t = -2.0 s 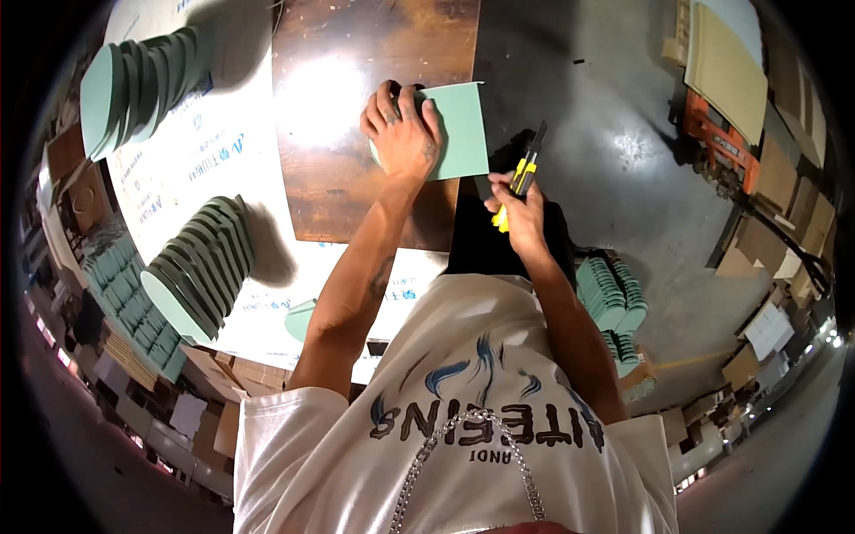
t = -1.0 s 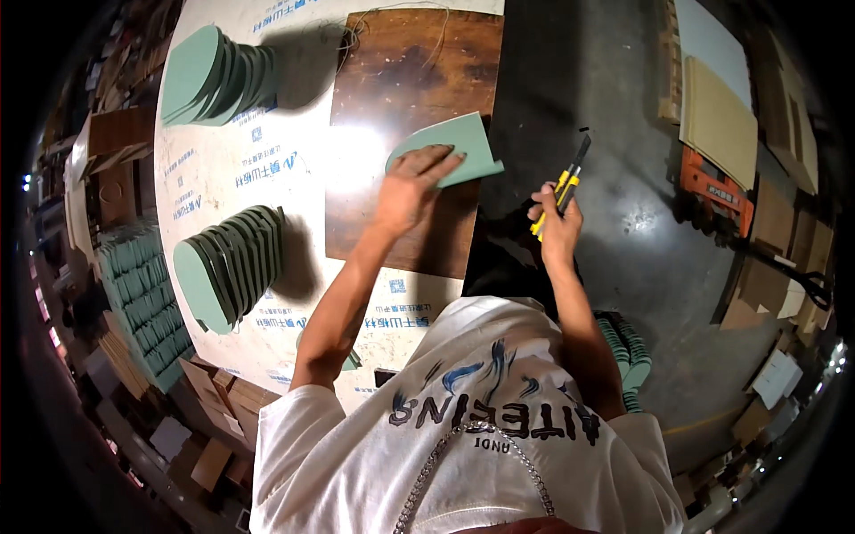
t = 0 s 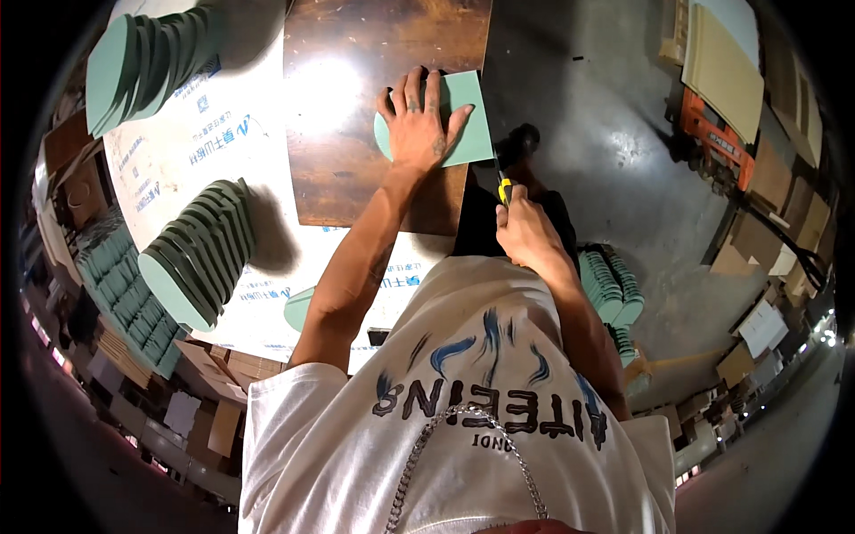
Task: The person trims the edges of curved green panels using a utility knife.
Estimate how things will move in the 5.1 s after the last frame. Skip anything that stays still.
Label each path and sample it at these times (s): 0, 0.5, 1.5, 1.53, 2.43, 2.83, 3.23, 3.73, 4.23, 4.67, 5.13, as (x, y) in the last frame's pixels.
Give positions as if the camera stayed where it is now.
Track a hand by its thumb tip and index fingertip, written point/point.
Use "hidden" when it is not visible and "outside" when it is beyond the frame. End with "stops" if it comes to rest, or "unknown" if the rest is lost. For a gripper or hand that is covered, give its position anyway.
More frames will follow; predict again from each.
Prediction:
green arch-shaped panel: (438, 120) (439, 122) (440, 117) (438, 118) (578, 255) (683, 297) (693, 308) (748, 370) (736, 384) (707, 389) (708, 376)
yellow and black utility knives: (505, 190) (502, 181) (504, 155) (505, 151) (791, 217) (829, 249) (833, 259) (827, 317) (828, 337) (820, 339) (825, 313)
left hand: (469, 109)/(435, 74) (470, 110)/(438, 75) (455, 97)/(417, 73) (447, 95)/(409, 77) (508, 300)/(425, 222) (624, 332)/(547, 241) (631, 297)/(581, 272) (679, 418)/(612, 412) (656, 415)/(602, 415) (637, 388)/(601, 374) (637, 376)/(598, 367)
right hand: (501, 210)/(513, 204) (497, 200)/(511, 195) (486, 154)/(491, 151) (486, 152)/(491, 147) (730, 274)/(732, 200) (770, 314)/(790, 279) (778, 323)/(797, 291) (802, 340)/(820, 312) (816, 347)/(810, 330) (811, 348)/(792, 345) (808, 330)/(794, 333)

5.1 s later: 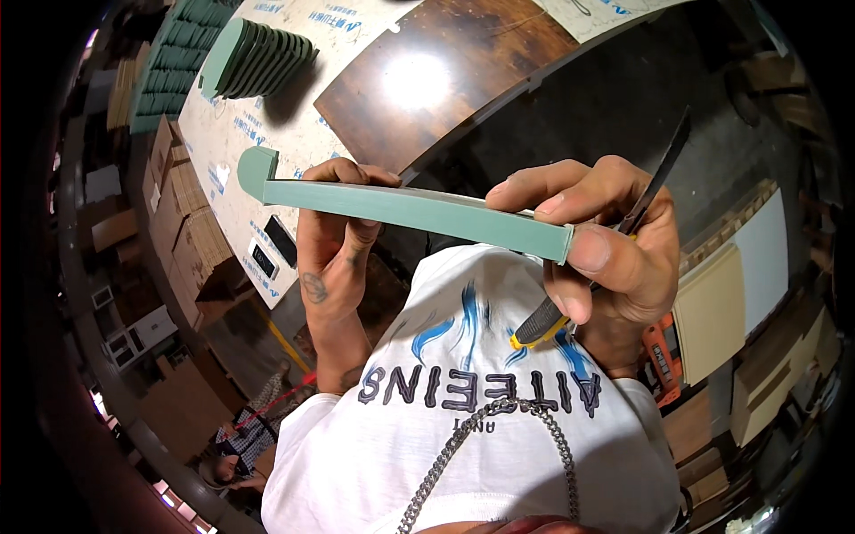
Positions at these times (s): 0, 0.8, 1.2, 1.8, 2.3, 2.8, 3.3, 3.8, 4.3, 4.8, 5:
green arch-shaped panel: (425, 216) (453, 195) (439, 144) (442, 87) (435, 82) (445, 83) (450, 87) stops
yellow and black utility knives: (628, 227) (666, 219) (619, 201) (550, 246) (526, 204) (483, 140) (491, 142) (494, 143) (494, 142) (490, 132) (489, 123)
left hand: (377, 215)/(358, 174) (376, 213)/(306, 182) (340, 179)/(312, 156) (412, 108)/(426, 93) (425, 72)/(410, 54) (444, 64)/(432, 50) (435, 62)/(428, 48) stops
right hand: (589, 236)/(555, 218) (638, 248)/(616, 196) (628, 163)/(575, 107) (544, 220)/(535, 212) (531, 200)/(518, 198) (481, 160)/(494, 137) (491, 163)/(500, 141) (494, 166)/(499, 139) (495, 165)/(499, 137) (493, 152)/(497, 127) (492, 141)/(497, 120)

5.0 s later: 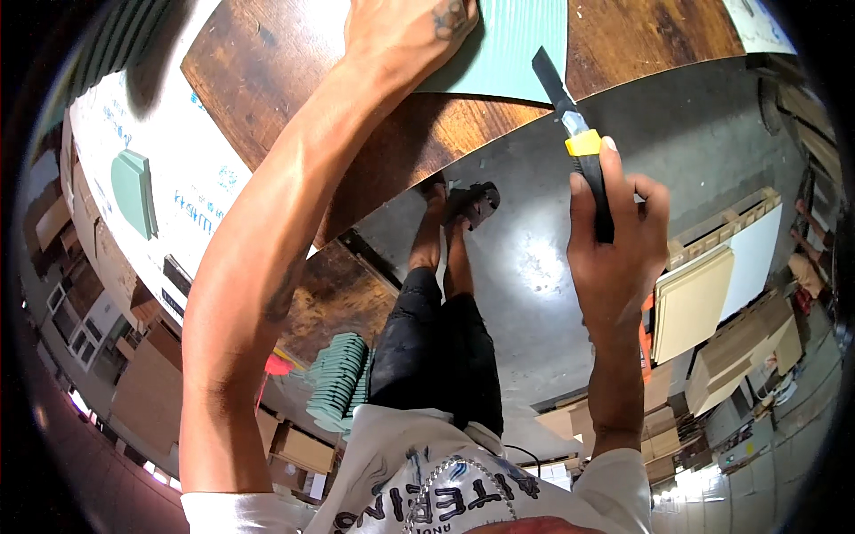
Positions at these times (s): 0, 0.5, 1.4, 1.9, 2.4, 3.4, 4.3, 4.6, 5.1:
green arch-shaped panel: (501, 37) (490, 32) (475, 15) (469, 8) (455, 1) outside stops
yellow and black utility knives: (583, 143) (578, 38) (600, 82) (609, 44) (608, 62) (590, 12) outside outside outside
right hand: (578, 185)/(608, 146) (590, 81)/(608, 47) (597, 117)/(627, 84) (612, 78)/(633, 44) (609, 97)/(631, 48) (605, 45)/outside (594, 2)/outside (630, 23)/outside outside

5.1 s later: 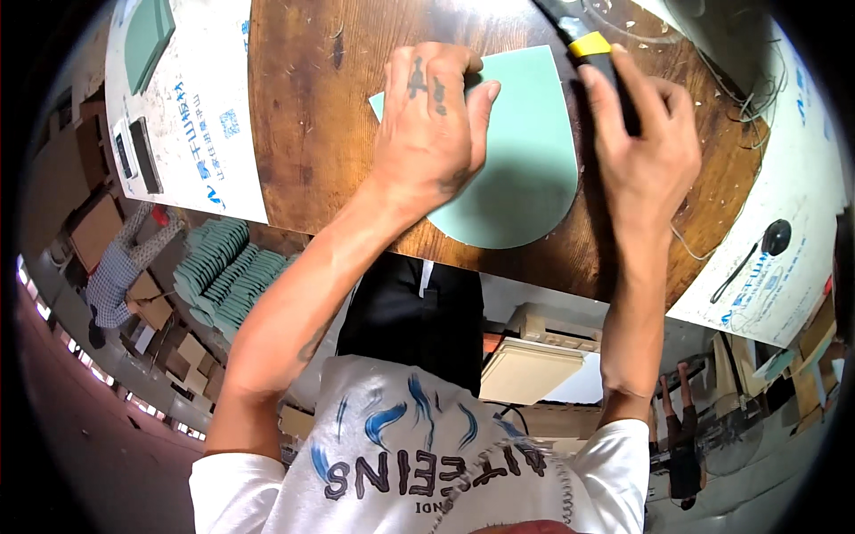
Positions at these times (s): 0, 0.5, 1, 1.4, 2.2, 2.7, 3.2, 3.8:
green arch-shaped panel: (484, 144) (496, 148) (525, 290) (526, 213) (519, 175) (504, 181) (505, 183) (502, 176)
yellow and black utility knives: (588, 47) (567, 282) (582, 341) (554, 367) (514, 288) (499, 293) (560, 235) (552, 254)
left hand: (485, 89)/(475, 61) (524, 110)/(546, 61) (488, 363)/(549, 343) (534, 127)/(536, 104) (568, 118)/(576, 76) (565, 115)/(575, 80) (564, 115)/(580, 83) (523, 107)/(516, 63)
right hand: (588, 94)/(619, 65) (541, 285)/(541, 282) (553, 332)/(546, 331) (560, 362)/(562, 337) (495, 305)/(528, 300) (475, 307)/(506, 310) (536, 258)/(568, 256) (539, 275)/(568, 271)

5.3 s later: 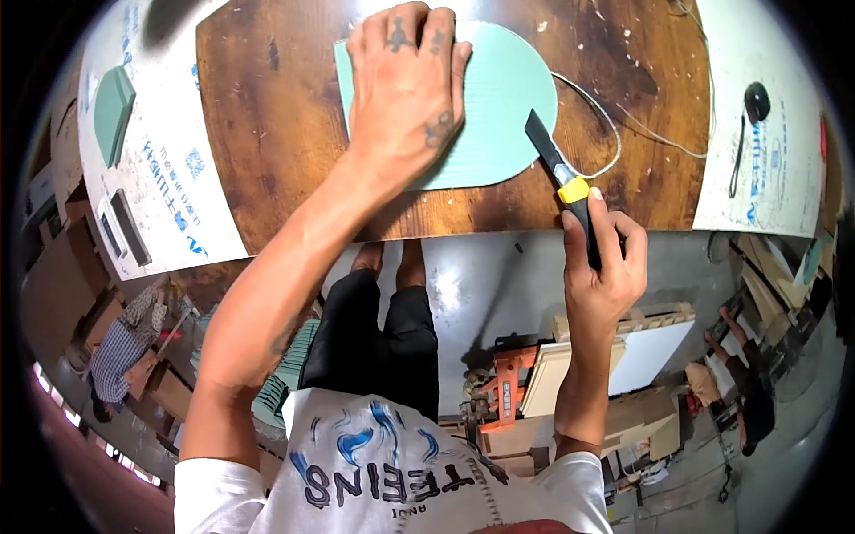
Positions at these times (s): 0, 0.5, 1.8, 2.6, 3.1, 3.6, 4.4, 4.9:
green arch-shaped panel: (448, 107) (454, 101) (455, 104) (507, 165) outside hidden hidden hidden
yellow and black utility knives: (573, 191) (578, 200) (521, 33) (544, 250) outside hidden hidden hidden
left hand: (468, 48)/(453, 15) (474, 29)/outside (425, 47)/(408, 24) (478, 141)/(459, 76) unknown
right hand: (567, 214)/(595, 187) (576, 229)/(600, 202) (541, 60)/(550, 30) (522, 243)/(528, 229) outside/(689, 513) unknown

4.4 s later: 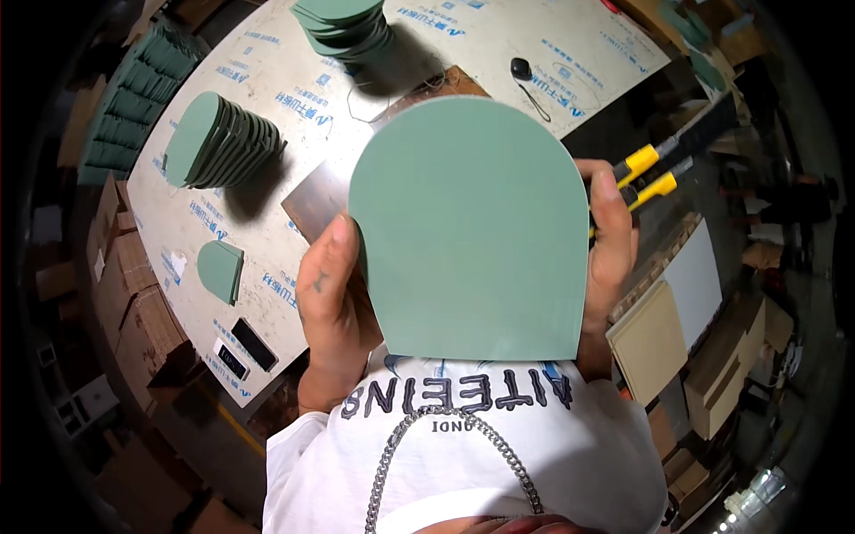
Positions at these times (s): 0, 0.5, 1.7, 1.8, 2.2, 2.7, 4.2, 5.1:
green arch-shaped panel: (470, 234) (424, 196) (411, 199) (406, 199) (392, 219) (396, 235) (443, 172) (408, 96)
yellow and black utility knives: (649, 174) (608, 169) (645, 189) (646, 193) (617, 199) (608, 211) (618, 150) (509, 78)
left hand: (329, 225)/(390, 199) (294, 219)/(329, 184) (264, 181)/(296, 150) (261, 179)/(295, 154) (247, 191)/(283, 167) (197, 249)/(293, 190) (343, 245)/(330, 180) (355, 150)/(358, 138)
right hand: (599, 174)/(563, 177) (564, 188)/(534, 171) (583, 203)/(560, 157) (580, 212)/(554, 167) (551, 235)/(535, 192) (558, 246)/(539, 208) (552, 176)/(558, 131) (481, 93)/(474, 79)

